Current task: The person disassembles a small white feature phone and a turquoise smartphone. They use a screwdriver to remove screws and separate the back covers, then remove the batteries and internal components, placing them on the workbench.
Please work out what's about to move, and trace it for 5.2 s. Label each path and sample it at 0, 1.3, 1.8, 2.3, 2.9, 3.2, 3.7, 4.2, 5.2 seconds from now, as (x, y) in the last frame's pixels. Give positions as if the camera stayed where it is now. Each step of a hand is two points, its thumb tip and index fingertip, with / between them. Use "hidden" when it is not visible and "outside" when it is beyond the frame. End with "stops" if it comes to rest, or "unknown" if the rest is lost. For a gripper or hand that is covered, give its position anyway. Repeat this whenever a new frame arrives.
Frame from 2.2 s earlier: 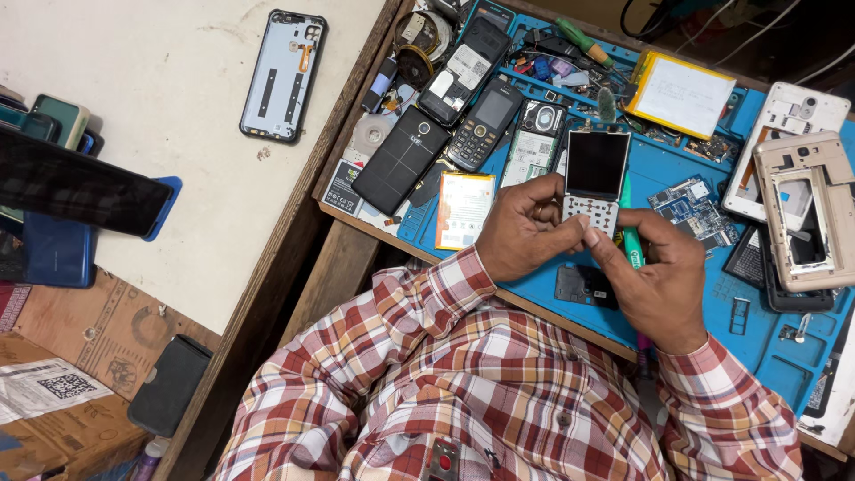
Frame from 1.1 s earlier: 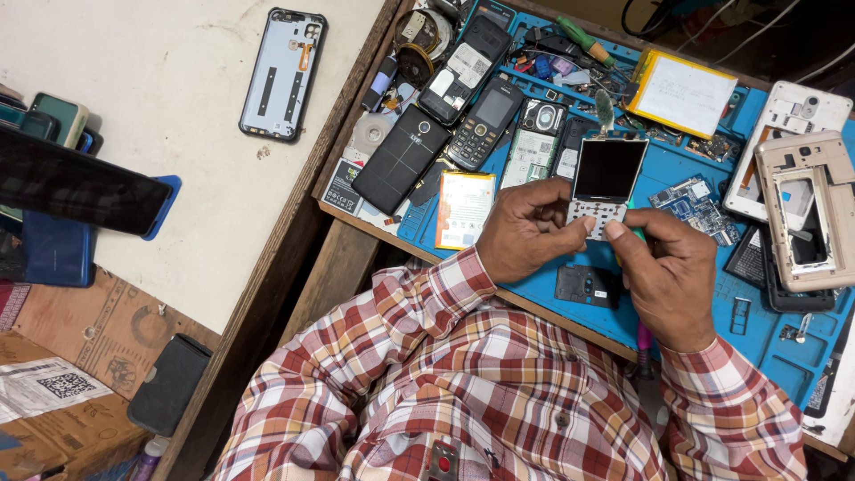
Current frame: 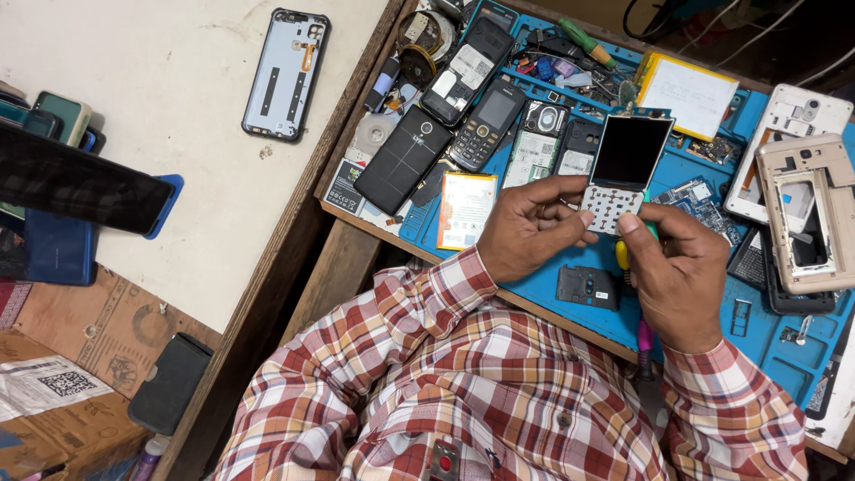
feature phone circuit board with screen and white keypad: (624, 174) (621, 186) (621, 193) (622, 194) (620, 195) (627, 196) (626, 199) (617, 198) (618, 200)
green and white toothbrush: (647, 200) (650, 195) (649, 202) (649, 205) (648, 204) (651, 228) stops
left hand: (584, 220)/(596, 184) (584, 220)/(588, 204) (583, 221)/(589, 207) (583, 223)/(585, 209) (582, 221)/(584, 207) (588, 228)/(590, 213) (593, 232)/(590, 224) (586, 218)/(581, 224) (583, 219)/(581, 218)

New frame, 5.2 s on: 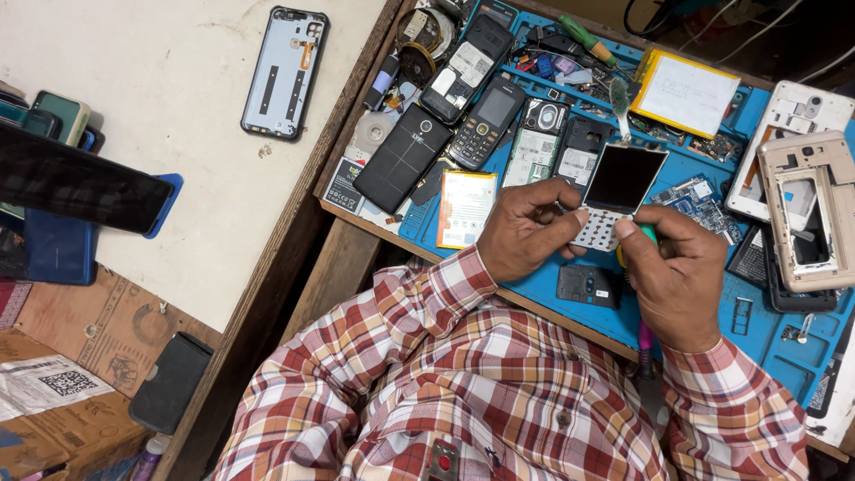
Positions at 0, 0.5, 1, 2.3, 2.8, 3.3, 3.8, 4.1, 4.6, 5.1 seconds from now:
feature phone circuit board with screen and white keypad: (617, 198) (620, 203) (618, 202) (629, 203) (627, 198) (626, 196) (629, 199) (633, 202) (631, 191) (677, 196)
green and white toothbrush: (647, 227) (646, 230) (644, 229) (642, 158) (638, 150) (643, 146) (644, 150) (648, 154) (656, 220) (701, 115)
left hand: (582, 217)/(580, 217) (592, 229)/(585, 227) (590, 226)/(586, 225) (599, 230)/(585, 225) (599, 227)/(595, 217) (598, 224)/(594, 219) (600, 227)/(600, 216) (604, 233)/(604, 217) (603, 224)/(605, 211) (631, 254)/(649, 207)
right hand: (619, 227)/(619, 224) (613, 231)/(617, 230) (609, 232)/(618, 230) (615, 229)/(621, 219) (614, 230)/(621, 221) (615, 227)/(622, 215) (616, 229)/(623, 216) (624, 224)/(629, 217) (629, 217)/(630, 226) (697, 214)/(676, 213)

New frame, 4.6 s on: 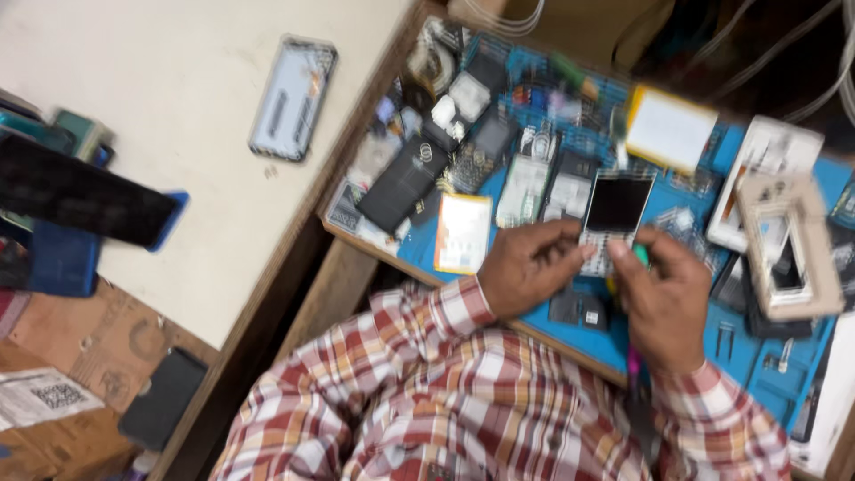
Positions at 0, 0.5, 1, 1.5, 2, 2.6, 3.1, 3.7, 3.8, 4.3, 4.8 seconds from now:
feature phone circuit board with screen and white keypad: (615, 222) (659, 234) (674, 219) (647, 223) (623, 183) (657, 228) (669, 247) (690, 258) (680, 258) (661, 258) (653, 251)
green and white toothbrush: (639, 249) (674, 154) (693, 138) (690, 203) (718, 192) (722, 179) (731, 184) (782, 204) (767, 216) (731, 265) (724, 265)
black LYF smartphone: (403, 182) (403, 182) (403, 182) (403, 182) (403, 182) (403, 182) (403, 182) (403, 182) (403, 182) (403, 182) (398, 205)
left hand: (591, 251)/(592, 240) (617, 281)/(632, 237) (624, 279)/(630, 205) (623, 264)/(631, 196) (555, 185)/(626, 213) (588, 221)/(640, 265) (594, 240)/(621, 276) (499, 123)/(466, 151) (456, 97)/(444, 120) (415, 170)/(402, 152) (428, 221)/(405, 155)
right hand: (614, 246)/(615, 255) (675, 244)/(657, 243) (677, 243)/(657, 244) (638, 262)/(653, 233) (681, 243)/(679, 220) (715, 240)/(694, 224) (736, 235)/(706, 241) (736, 234)/(734, 237) (726, 230)/(725, 229) (696, 237)/(705, 233) (683, 244)/(700, 223)

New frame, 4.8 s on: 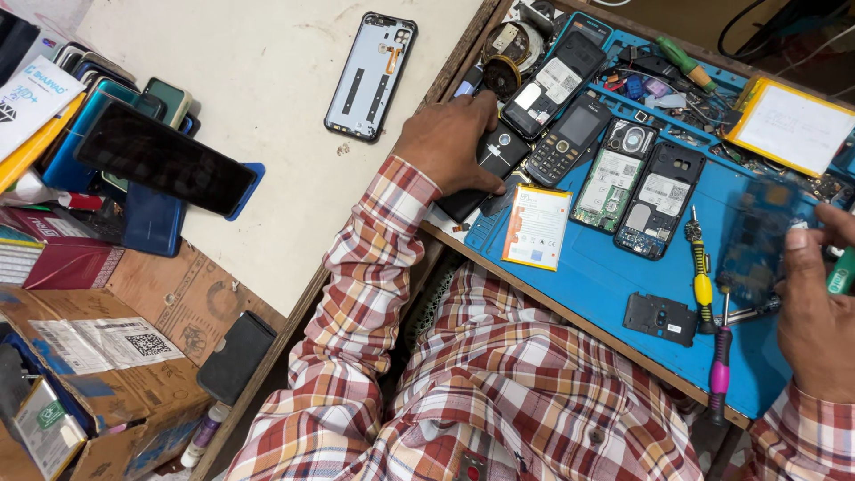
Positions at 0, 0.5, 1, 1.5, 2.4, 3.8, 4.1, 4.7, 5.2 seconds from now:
feature phone circuit board with screen and white keypad: (765, 240) (758, 211) stops
green and white toothbrush: (844, 267) outside (845, 212) (844, 188) (835, 187) (834, 185) (830, 190) (700, 220) (683, 230)
black LYF smartphone: (481, 171) (477, 157) (491, 169) (516, 216) stops
black feature phone with open battery bay: (553, 84) (553, 84) (553, 84) (551, 82) (567, 59) (529, 120) (530, 124) (542, 114) (542, 114)
turquoise phone: (585, 32) (585, 32) (585, 32) (585, 32) (585, 32) (585, 32) (585, 32) (626, 26) (655, 22)
left hand: (501, 195)/(485, 125) (486, 180)/(487, 85) (511, 195)/(501, 107) (541, 141)/(516, 98) (486, 76)/(531, 98) (536, 174)/(492, 155) (528, 189)/(494, 163) (604, 76)/(596, 25) (645, 70)/outside
right hand: (795, 240)/(818, 218) (789, 245)/(822, 219) (765, 250)/(788, 233) (754, 245)/(774, 223) (749, 249)/(769, 227) (739, 237)/(767, 223) (735, 238)/(763, 222) (679, 275)/(687, 256) (682, 272)/(693, 254)

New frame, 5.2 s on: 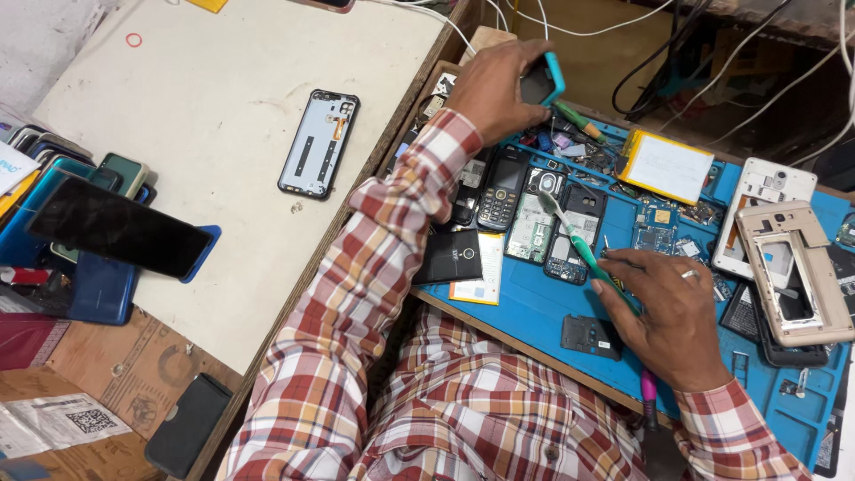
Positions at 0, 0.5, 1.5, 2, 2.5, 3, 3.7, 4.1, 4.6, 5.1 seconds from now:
green and white toothbrush: (583, 249) (592, 237) (566, 202) stops
turquoise phone: (545, 80) (557, 115) (580, 201) (579, 206) (610, 227) (615, 234) (629, 265) (586, 202) (586, 198) (604, 204)
left hand: (548, 117)/(551, 45) (555, 115)/(562, 42) (594, 225)/(574, 144) (595, 231)/(585, 145) (614, 293)/(620, 196) (616, 300)/(628, 212) (619, 316)/(646, 238) (604, 231)/(580, 149) (600, 222)/(577, 150) (593, 223)/(579, 152)
right hand: (598, 287)/(605, 270) (614, 272)/(627, 251) (606, 274)/(613, 249) (600, 282)/(611, 263) (638, 270)/(653, 252) (642, 278)/(661, 251) (657, 262)/(662, 253) (602, 287)/(617, 246) (607, 278)/(620, 252) (651, 265)/(646, 248)

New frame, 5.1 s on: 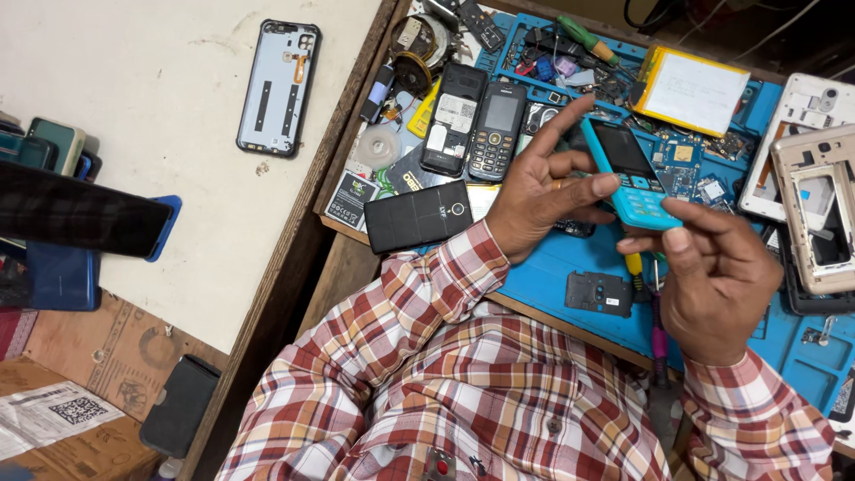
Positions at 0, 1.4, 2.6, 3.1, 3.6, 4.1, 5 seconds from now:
turquoise phone: (631, 174) (602, 179) (609, 200) (610, 195) (614, 195) (614, 191) (606, 184)
left hand: (608, 185)/(589, 97) (615, 206)/(601, 102) (622, 243)/(630, 114) (625, 224)/(622, 105) (627, 221)/(623, 105) (631, 215)/(626, 102) (622, 209)/(607, 102)
right hand: (674, 230)/(666, 210) (613, 248)/(625, 235) (617, 245)/(616, 234) (618, 253)/(620, 215) (621, 260)/(624, 215) (621, 260)/(629, 210) (614, 254)/(625, 209)

